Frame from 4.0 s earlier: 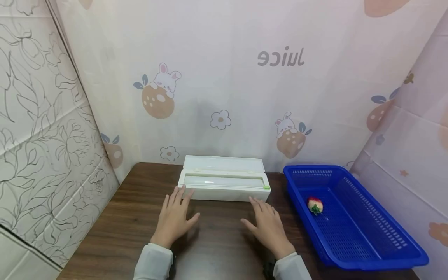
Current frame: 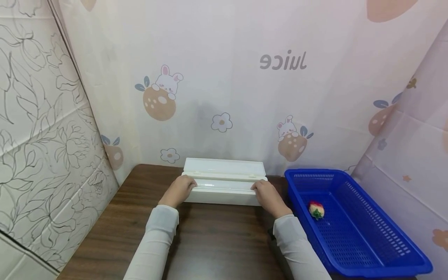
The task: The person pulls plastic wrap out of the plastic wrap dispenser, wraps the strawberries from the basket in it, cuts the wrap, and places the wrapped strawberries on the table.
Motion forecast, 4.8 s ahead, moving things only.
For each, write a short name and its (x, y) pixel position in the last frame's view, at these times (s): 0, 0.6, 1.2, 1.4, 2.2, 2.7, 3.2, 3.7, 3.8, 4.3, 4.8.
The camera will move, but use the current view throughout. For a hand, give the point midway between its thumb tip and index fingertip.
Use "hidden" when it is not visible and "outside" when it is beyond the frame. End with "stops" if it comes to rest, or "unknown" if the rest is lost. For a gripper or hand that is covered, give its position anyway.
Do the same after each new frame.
left hand: (202, 186) (201, 185) (201, 183) (201, 183) (202, 182) (202, 182) (201, 181) (200, 181) (200, 180) (200, 177) (199, 176)
right hand: (261, 189) (263, 189) (263, 189) (262, 189) (264, 185) (264, 184) (267, 182) (268, 183) (269, 182) (270, 180) (272, 178)

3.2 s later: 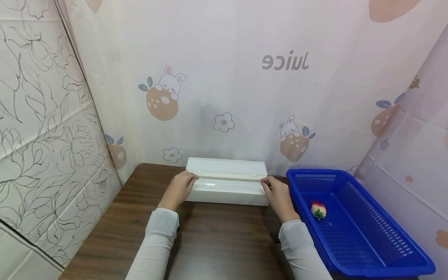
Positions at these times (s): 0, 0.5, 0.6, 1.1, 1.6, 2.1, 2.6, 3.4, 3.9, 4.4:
clear plastic wrap: (228, 184) (228, 183) (229, 182) (229, 181) (230, 180) (230, 179) (230, 178) stops
left hand: (203, 180) (203, 180) (202, 179) (202, 176) (201, 175) (201, 173) (201, 172) (200, 169) stops
right hand: (268, 182) (270, 183) (270, 182) (272, 180) (273, 178) (275, 176) (276, 174) (278, 173) (280, 172) (281, 170)

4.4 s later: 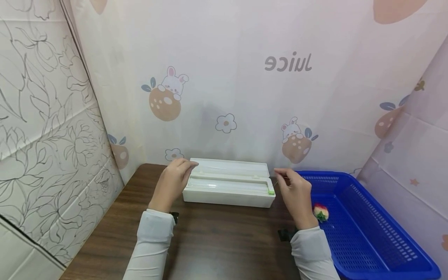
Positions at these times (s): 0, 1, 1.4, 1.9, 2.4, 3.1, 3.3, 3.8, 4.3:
right hand: (284, 172) (287, 170) (288, 170) (290, 171) (291, 170) (293, 170) (294, 170) (295, 170) (297, 170)

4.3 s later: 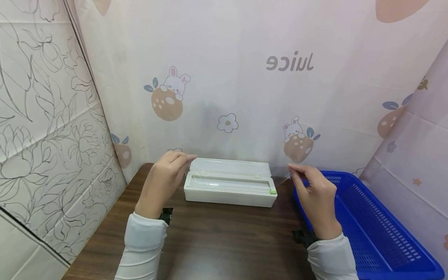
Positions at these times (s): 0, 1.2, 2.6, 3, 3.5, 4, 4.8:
clear plastic wrap: (237, 173) (238, 174) (237, 178) (237, 179) (237, 183) (236, 189) (234, 203)
left hand: (198, 161) (197, 162) (194, 169) (193, 170) (192, 175) unknown
right hand: (299, 169) (302, 172) (301, 179) (303, 180) (306, 185) (304, 189) (290, 212)

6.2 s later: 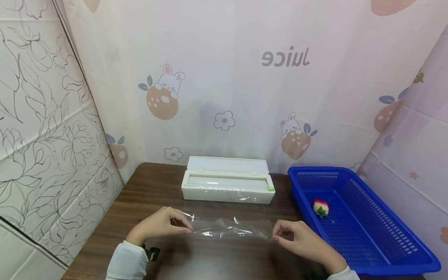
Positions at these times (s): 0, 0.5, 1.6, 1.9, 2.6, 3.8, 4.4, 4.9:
clear plastic wrap: (228, 218) (228, 222) (227, 228) (227, 230) stops
left hand: (196, 233) (194, 238) (190, 253) (191, 253) (198, 229) (194, 223) (188, 220) (184, 219)
right hand: (281, 240) (281, 248) (283, 260) (282, 258) (278, 250) (290, 224) (303, 210) (313, 199)

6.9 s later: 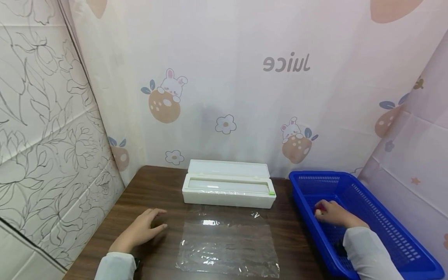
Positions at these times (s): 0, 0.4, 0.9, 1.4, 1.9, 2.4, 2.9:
red and white strawberry: (320, 212) (323, 213) (322, 215) (323, 216) (325, 214) (326, 207) (324, 203)
right hand: (325, 214) (330, 222) (326, 221) (327, 221) (330, 217) (330, 210) (327, 205)

